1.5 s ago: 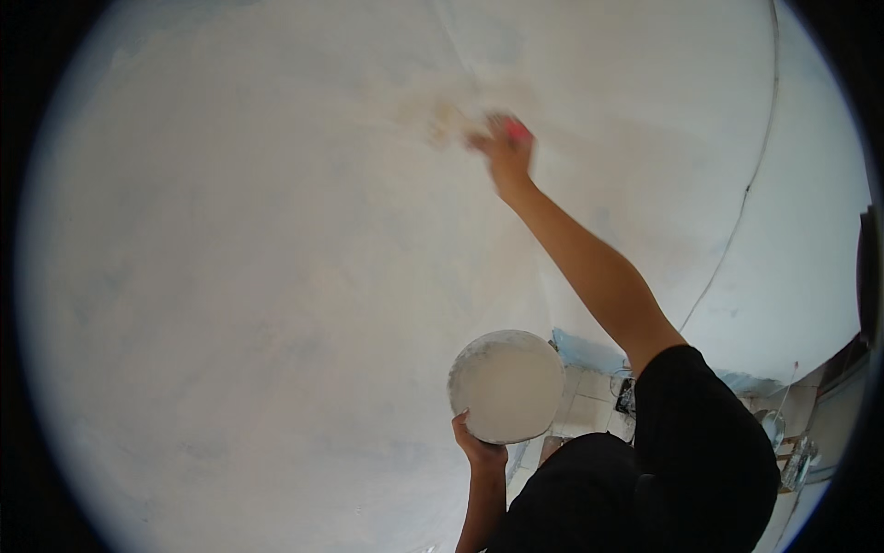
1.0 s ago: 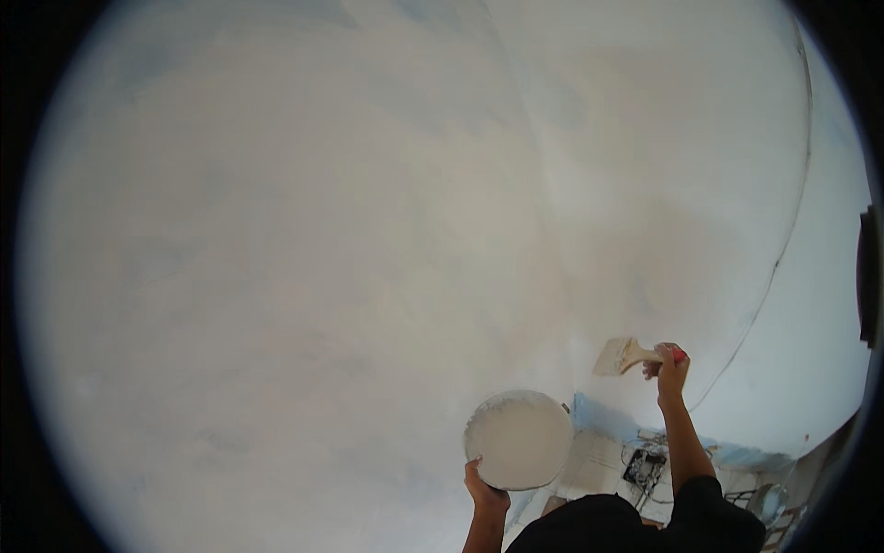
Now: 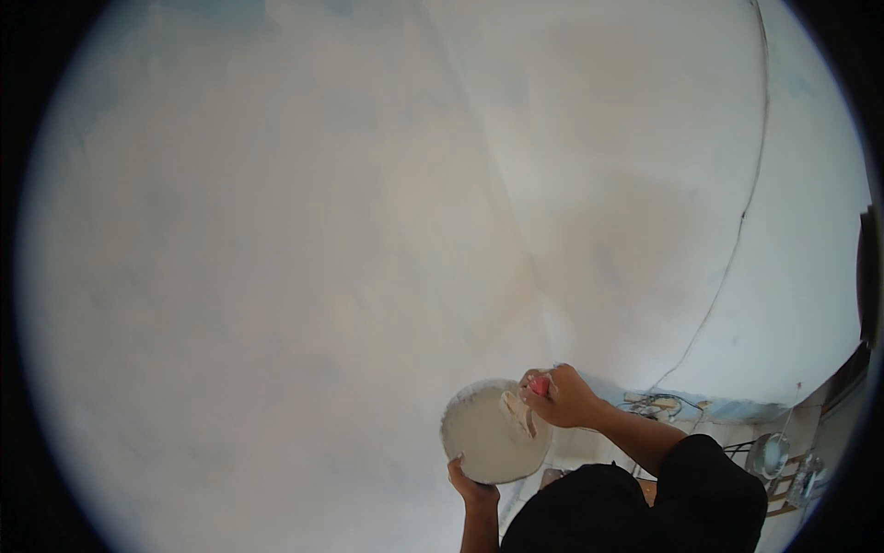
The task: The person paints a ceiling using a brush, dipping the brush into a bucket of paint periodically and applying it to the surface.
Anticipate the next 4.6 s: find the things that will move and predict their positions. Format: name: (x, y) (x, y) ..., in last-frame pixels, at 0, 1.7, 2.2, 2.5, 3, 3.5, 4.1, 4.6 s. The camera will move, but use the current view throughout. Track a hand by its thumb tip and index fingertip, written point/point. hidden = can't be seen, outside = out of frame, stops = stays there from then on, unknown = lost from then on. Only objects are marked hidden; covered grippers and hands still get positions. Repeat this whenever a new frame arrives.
round paint bucket: (495, 431) (482, 422) (479, 426) (478, 426) (470, 425) (467, 427) stops
red-tipped wooden paintbrush: (522, 405) (473, 445) (483, 454) (474, 422) (480, 407) (492, 450) (483, 421) (466, 427)
left hand: (458, 458)/(470, 439) (449, 457)/(455, 437) (442, 455)/(452, 433) (439, 454)/(448, 434) (437, 451)/(437, 434) (430, 455)/(437, 437) (432, 456)/(436, 435) (427, 454)/(429, 433)
right hand: (526, 392)/(541, 400) (492, 464)/(483, 457) (520, 467)/(506, 464) (510, 434)/(497, 436) (496, 411)/(493, 403) (527, 456)/(504, 455) (506, 441)/(493, 431) (491, 446)/(475, 438)

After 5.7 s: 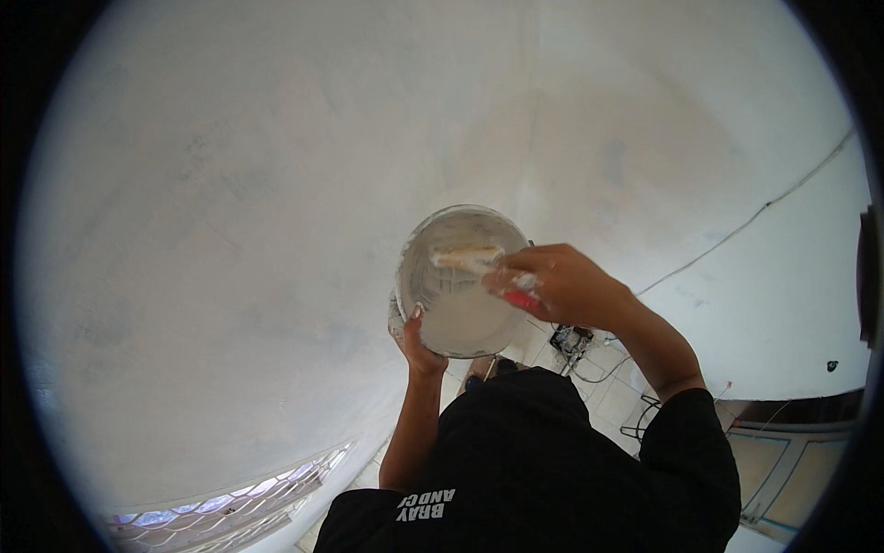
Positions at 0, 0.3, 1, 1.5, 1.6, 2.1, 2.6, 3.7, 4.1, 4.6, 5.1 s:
round paint bucket: (464, 282) (463, 283) (460, 290) (459, 287) (461, 287) (460, 286) (453, 282) (440, 327) (413, 334) (402, 342) (398, 337)
red-tipped wooden paintbrush: (481, 270) (482, 315) (470, 327) (497, 249) (499, 248) (501, 261) (496, 294) (489, 303) (460, 301) (448, 303) (448, 290)
left hand: (408, 310)/(423, 283) (412, 309)/(422, 281) (395, 311)/(415, 283) (401, 311)/(418, 283) (401, 310)/(418, 282) (405, 311)/(414, 282) (396, 309)/(409, 282) (401, 354)/(411, 338) (395, 372)/(384, 354) (370, 381)/(374, 363) (365, 377)/(370, 357)
right hand: (511, 293)/(489, 277) (521, 348)/(498, 340) (520, 356)/(504, 350) (513, 253)/(519, 244) (516, 250)/(519, 242) (526, 280)/(516, 269) (524, 314)/(513, 299) (523, 280)/(517, 284) (484, 276)/(480, 280) (472, 266)/(465, 270) (472, 255)/(468, 263)

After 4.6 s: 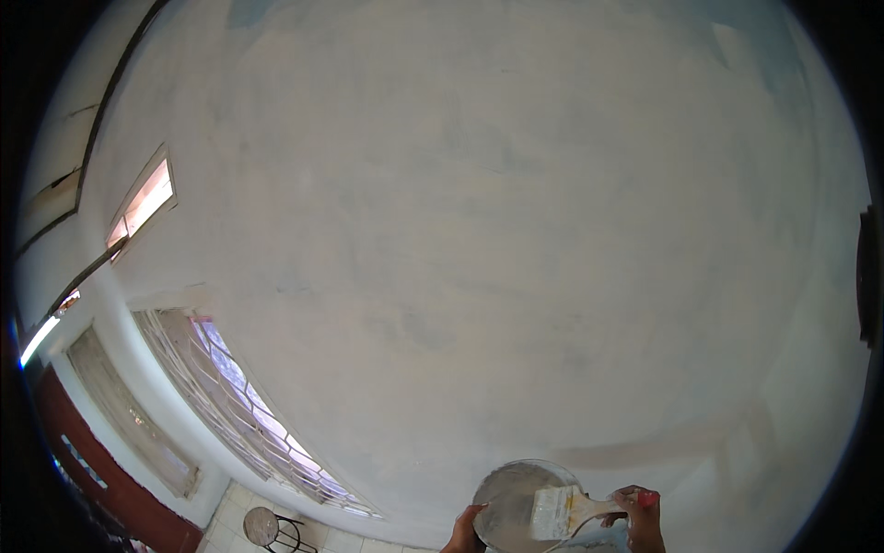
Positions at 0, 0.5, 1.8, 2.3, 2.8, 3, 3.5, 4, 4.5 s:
red-tipped wooden paintbrush: (586, 509) (593, 502) (589, 503) (597, 496) (599, 496) (651, 451) (760, 97) (729, 203) (706, 151)
left hand: (483, 507)/(493, 501) (485, 502)/(496, 496) (481, 491)/(504, 484) (486, 478)/(511, 478) (488, 476)/(514, 477) (488, 476)/(511, 476) (517, 513)/(521, 487) (493, 490)/(513, 482) (488, 481)/(509, 478)
right hand: (620, 498)/(613, 498) (626, 493)/(620, 496) (626, 505)/(616, 505) (635, 495)/(623, 493) (638, 492)/(625, 492) (694, 454)/(680, 448) (785, 102)/(777, 96) (754, 188)/(757, 191) (735, 153)/(739, 163)

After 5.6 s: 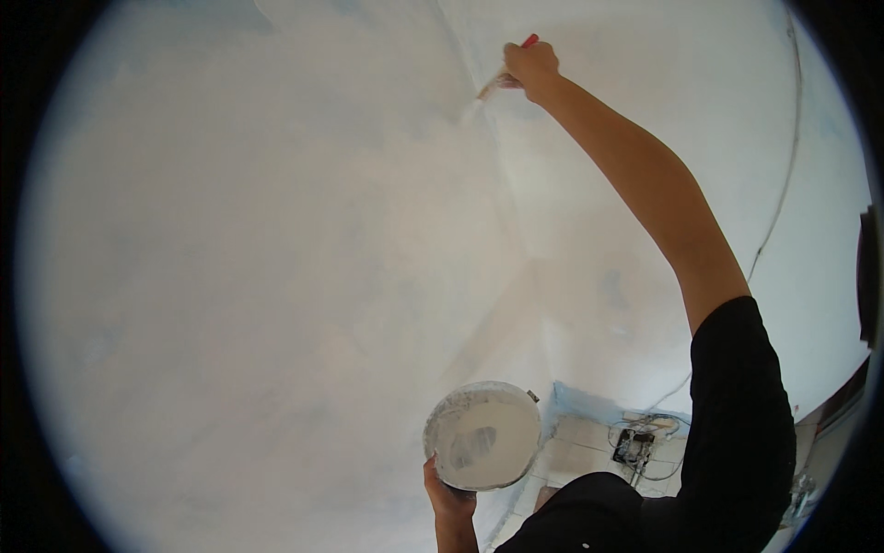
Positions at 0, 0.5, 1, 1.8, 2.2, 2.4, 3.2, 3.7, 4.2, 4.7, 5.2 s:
red-tipped wooden paintbrush: (493, 83) outside hidden hidden (466, 67) (394, 6) (393, 54) (523, 230) (503, 361) (494, 382) (500, 391)
left hand: (435, 454)/(456, 434) (437, 453)/(457, 430) (429, 457)/(452, 434) (468, 455)/(457, 432) (435, 459)/(451, 435) (444, 447)/(456, 428) (427, 454)/(448, 433) stops
right hand: (506, 50)/(517, 59) outside outside outside (472, 30)/(485, 35) outside (410, 26)/(413, 35) (541, 222)/(536, 223) (515, 309)/(511, 314) (483, 347)/(497, 354) (493, 359)/(511, 365)

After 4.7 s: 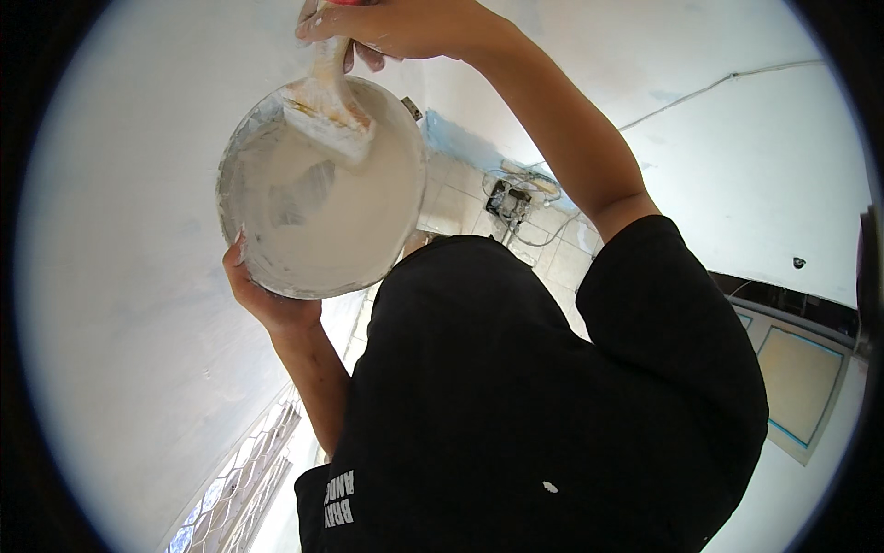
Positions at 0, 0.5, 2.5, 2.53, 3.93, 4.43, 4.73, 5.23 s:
round paint bucket: (322, 189) (317, 189) (301, 189) (301, 189) (300, 193) (307, 198) stops
red-tipped wooden paintbrush: (327, 86) (341, 107) (323, 107) (322, 107) (320, 108) (322, 117) (314, 123) (313, 125)
left hand: (237, 243)/(260, 200) (239, 243)/(261, 200) (233, 251)/(251, 208) (233, 251)/(250, 208) (238, 260)/(250, 223) (253, 268)/(256, 235) (245, 273)/(254, 235) (246, 278)/(254, 238)
right hand: (308, 17)/(337, 32) (331, 48)/(366, 61) (606, 386)/(583, 326) (605, 386)/(582, 326) (584, 67)/(567, 66) (515, 77)/(478, 80) (602, 13)/(534, 7) (520, 29)/(470, 35)

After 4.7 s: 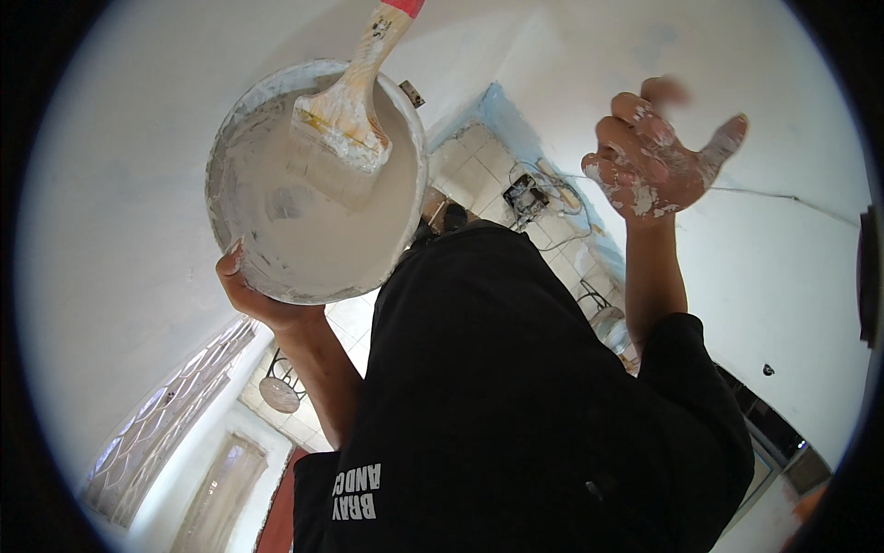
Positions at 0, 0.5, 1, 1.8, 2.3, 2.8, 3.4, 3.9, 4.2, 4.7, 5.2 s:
round paint bucket: (316, 182) (315, 185) (312, 178) (301, 177) (299, 172) (299, 171) (301, 173) (336, 187) (336, 186) (355, 179) (368, 180)
red-tipped wooden paintbrush: (354, 94) (352, 96) (343, 87) (340, 79) (337, 78) (338, 77) (345, 81) (387, 100) (386, 105) (370, 247) (380, 262)
left hand: (233, 253)/(252, 207) (233, 258)/(252, 210) (229, 259)/(245, 213) (215, 249)/(240, 197) (210, 243)/(235, 189) (210, 243)/(237, 187) (211, 250)/(234, 199) (254, 245)/(263, 220) (257, 247)/(265, 220) (256, 222)/(290, 175) (263, 221)/(300, 170)
right hand: (736, 130)/(681, 97) (632, 81)/(574, 61) (784, 142)/(767, 130) (792, 217)/(737, 200) (778, 222)/(719, 217) (761, 218)/(697, 227) (504, 88)/(500, 86) (406, 58)/(428, 57) (397, 55)/(423, 61) (440, 271)/(381, 273) (461, 291)/(409, 296)

